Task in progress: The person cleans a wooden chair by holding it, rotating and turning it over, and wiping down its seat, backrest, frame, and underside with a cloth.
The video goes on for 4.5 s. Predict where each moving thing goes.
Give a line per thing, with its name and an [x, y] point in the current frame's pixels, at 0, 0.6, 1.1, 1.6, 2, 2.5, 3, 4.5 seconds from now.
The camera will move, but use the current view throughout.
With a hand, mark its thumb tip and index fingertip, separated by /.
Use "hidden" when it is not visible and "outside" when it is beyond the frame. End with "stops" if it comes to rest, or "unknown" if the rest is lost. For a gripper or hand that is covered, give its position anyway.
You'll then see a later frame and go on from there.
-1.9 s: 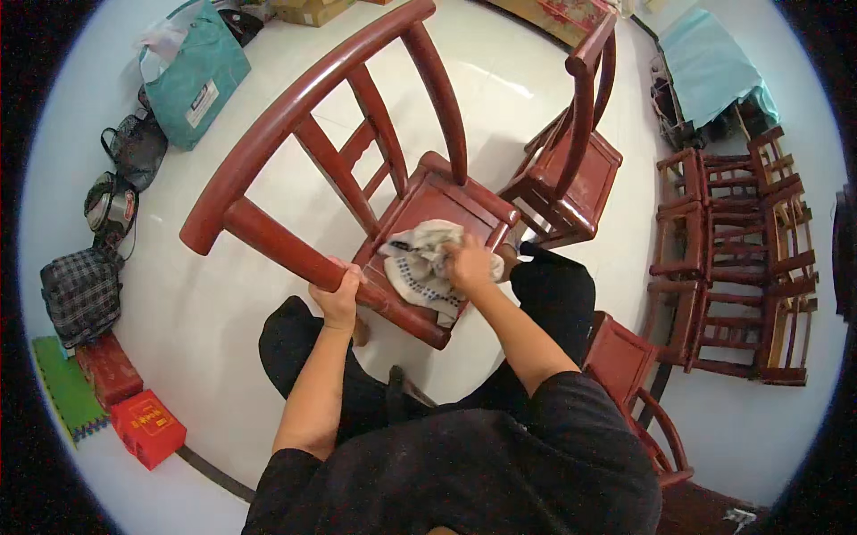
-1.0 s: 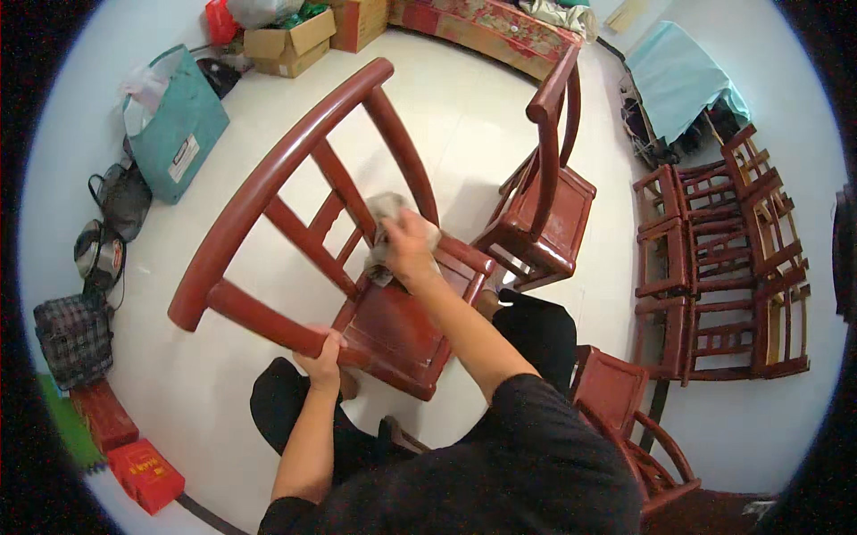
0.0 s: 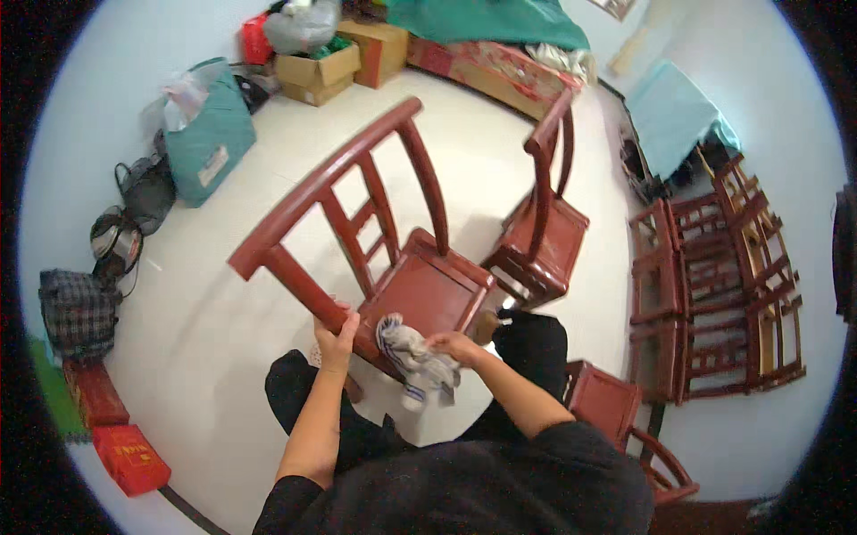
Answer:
off-white cloth with blue checks: [418, 361] [303, 220] [419, 116] [449, 206] [446, 248] [416, 215] [428, 276] [381, 388]
left hand: [352, 317]/[335, 302] [315, 271]/[308, 259] [323, 276]/[317, 277] [318, 279]/[312, 276] [317, 275]/[310, 274] [315, 275]/[308, 272] [315, 275]/[307, 271] [309, 268]/[327, 270]
right hand: [430, 350]/[424, 346] [258, 224]/[258, 212] [424, 111]/[439, 98] [449, 230]/[465, 211] [447, 233]/[450, 217] [409, 239]/[407, 233] [436, 305]/[434, 300] [396, 384]/[389, 367]

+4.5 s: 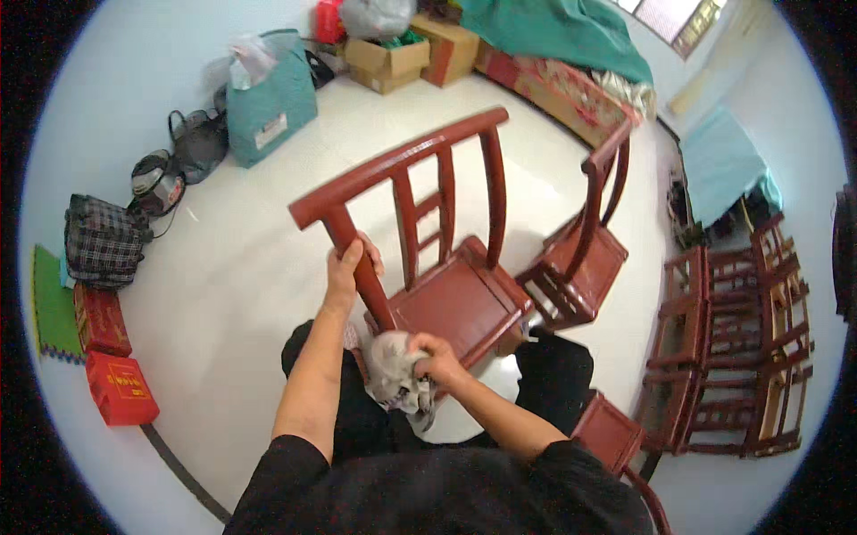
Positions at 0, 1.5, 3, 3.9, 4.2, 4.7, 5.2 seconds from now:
red wooden chair: [428, 267] [430, 265] [433, 288] [402, 259] [385, 249] [369, 260] [376, 260]
off-white cloth with blue checks: [398, 374] [422, 319] [427, 365] [449, 319] [430, 290] [412, 295] [446, 263]
left hand: [352, 242]/[369, 247] [290, 254]/[308, 231] [320, 255]/[355, 249] [318, 244]/[303, 242] [290, 234]/[284, 237] [274, 257]/[272, 262] [279, 255]/[277, 259]
right hand: [414, 372]/[410, 354] [437, 319]/[428, 297] [419, 387]/[425, 369] [449, 325]/[465, 313] [437, 297]/[447, 281] [424, 309]/[432, 293] [464, 263]/[474, 252]

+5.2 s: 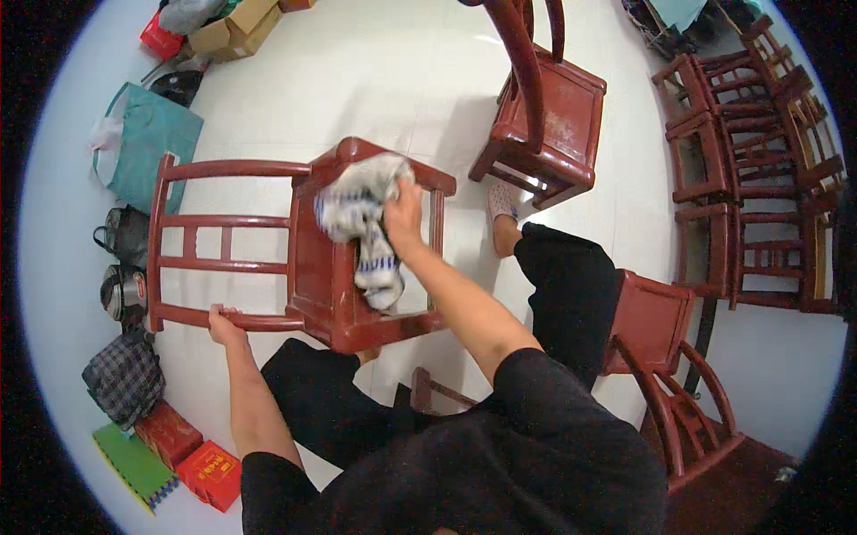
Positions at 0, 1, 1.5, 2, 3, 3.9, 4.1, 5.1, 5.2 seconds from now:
red wooden chair: [303, 246] [297, 253] [306, 239] [297, 248] [298, 249] [297, 249] [295, 252] [295, 252] [286, 251]
off-white cloth with blue checks: [364, 214] [431, 205] [435, 300] [348, 350] [340, 373] [440, 209] [436, 253] [463, 279] [459, 264]
left hand: [220, 305]/[220, 310] [213, 311]/[216, 318] [220, 292]/[220, 300] [217, 302]/[217, 308] [218, 304]/[218, 309] [217, 309]/[217, 314] [216, 309]/[215, 316] [243, 305]/[247, 270] [244, 317]/[249, 261]
right hand: [385, 202]/[391, 182] [440, 217]/[454, 206] [442, 315]/[442, 302] [385, 353]/[376, 333] [375, 396]/[374, 383] [450, 205]/[452, 186] [447, 258]/[447, 241] [461, 254]/[457, 244] [451, 241]/[446, 230]

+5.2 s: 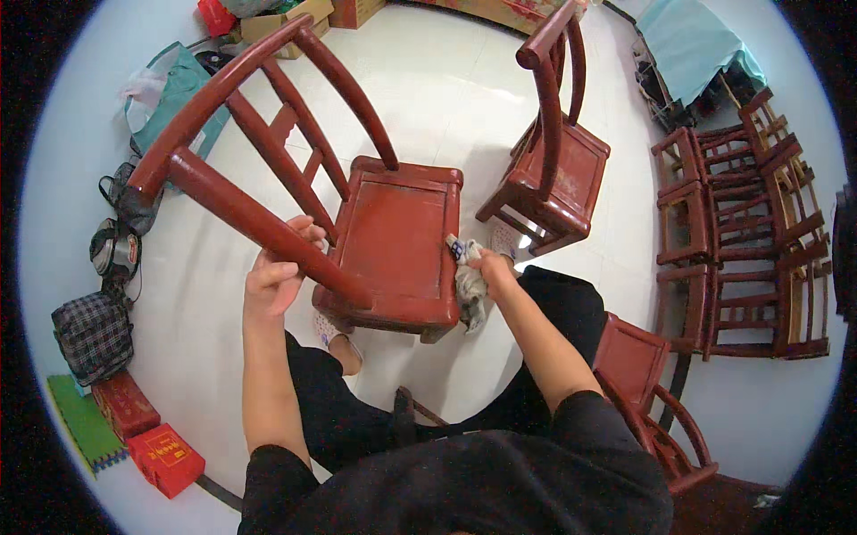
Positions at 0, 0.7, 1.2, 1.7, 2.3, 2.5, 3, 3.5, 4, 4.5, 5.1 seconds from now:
red wooden chair: [345, 218] [331, 236] [312, 217] [307, 217] [296, 215] [291, 221] [288, 220] [279, 223] [285, 224] [286, 229] [280, 233]
off-white cloth with blue checks: [470, 284] [464, 179] [359, 232] [422, 249] [424, 276] [446, 262] [430, 318] [409, 216] [414, 245] [438, 304] [403, 279]
left hand: [290, 265]/[304, 219] [247, 196]/[257, 201] [255, 189]/[255, 191] [277, 188]/[265, 190] [259, 188]/[252, 198] [257, 193]/[250, 202] [257, 200]/[248, 206] [253, 201]/[244, 204] [252, 202]/[246, 208] [245, 198]/[241, 201] [256, 197]/[248, 199]
right hand: [467, 261]/[463, 252] [487, 198]/[489, 172] [366, 301]/[363, 278] [431, 221]/[441, 194] [434, 267]/[427, 253] [529, 208]/[467, 196] [436, 282]/[446, 255] [384, 202]/[393, 190] [411, 238]/[413, 222] [440, 302]/[437, 280] [378, 269]/[380, 259]

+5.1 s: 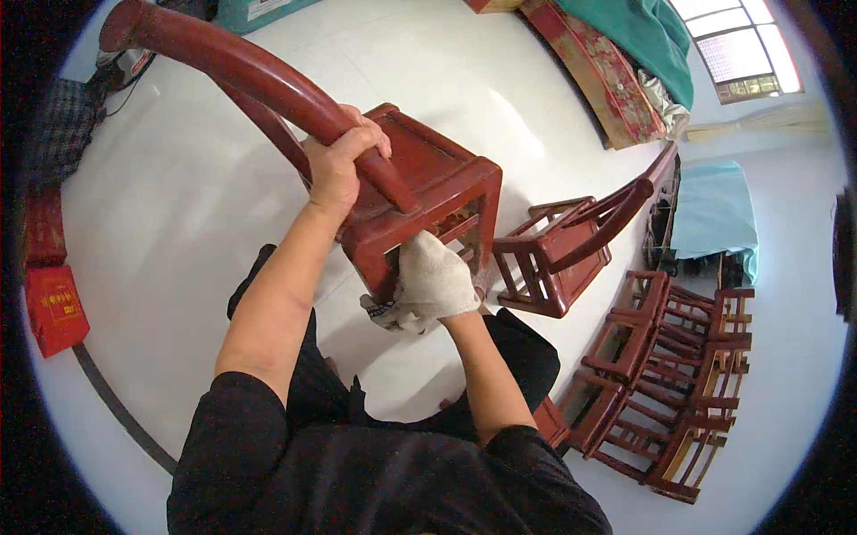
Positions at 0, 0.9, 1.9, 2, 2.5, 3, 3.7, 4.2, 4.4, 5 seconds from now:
red wooden chair: [375, 185] [386, 192] [394, 207] [399, 212] [405, 215] [412, 219] [414, 225] [417, 221] [420, 219] [381, 183]
off-white cloth with blue checks: [428, 284] [414, 291] [426, 293] [427, 299] [431, 301] [410, 306] [406, 352] [404, 317] [387, 321] [485, 251]
left hand: [375, 129]/[361, 122] [386, 147]/[376, 147] [381, 141]/[373, 130] [395, 146]/[388, 137] [411, 151]/[400, 151] [418, 158]/[408, 157] [410, 143]/[406, 139] [413, 152]/[407, 145] [407, 141]/[403, 136] [334, 126]/[326, 115]
right hand: [411, 261]/[416, 252] [390, 290]/[398, 276] [428, 266]/[431, 244] [424, 278]/[431, 258] [431, 284]/[436, 255] [401, 284]/[405, 284] [419, 377]/[417, 349] [400, 333]/[399, 315] [370, 340]/[368, 321] [450, 267]/[457, 239]

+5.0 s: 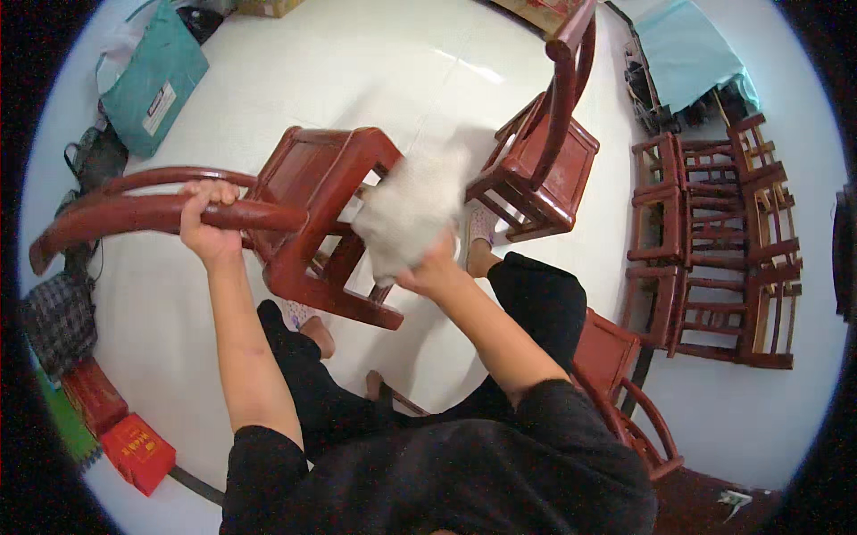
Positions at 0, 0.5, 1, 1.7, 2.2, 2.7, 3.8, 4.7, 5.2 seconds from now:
red wooden chair: [274, 211] [271, 198] [245, 219] [239, 209] [250, 198] [293, 161] [234, 216] [308, 250] [240, 254]
off-white cloth with blue checks: [408, 214] [404, 184] [444, 206] [437, 220] [334, 230] [464, 244] [340, 244] [389, 245] [311, 163]
left hand: [204, 198]/[196, 193] [182, 200]/[177, 199] [156, 229]/[154, 233] [157, 223]/[157, 228] [168, 213]/[166, 221] [181, 197]/[186, 196] [262, 217]/[232, 182] [183, 410]/[139, 374] [84, 330]/[64, 216]
right hand: [383, 248]/[369, 219] [428, 162]/[433, 165] [474, 191]/[462, 181] [459, 198]/[454, 191] [301, 255]/[306, 237] [445, 237]/[438, 234] [320, 244]/[319, 226] [392, 198]/[387, 196] [332, 195]/[330, 165]

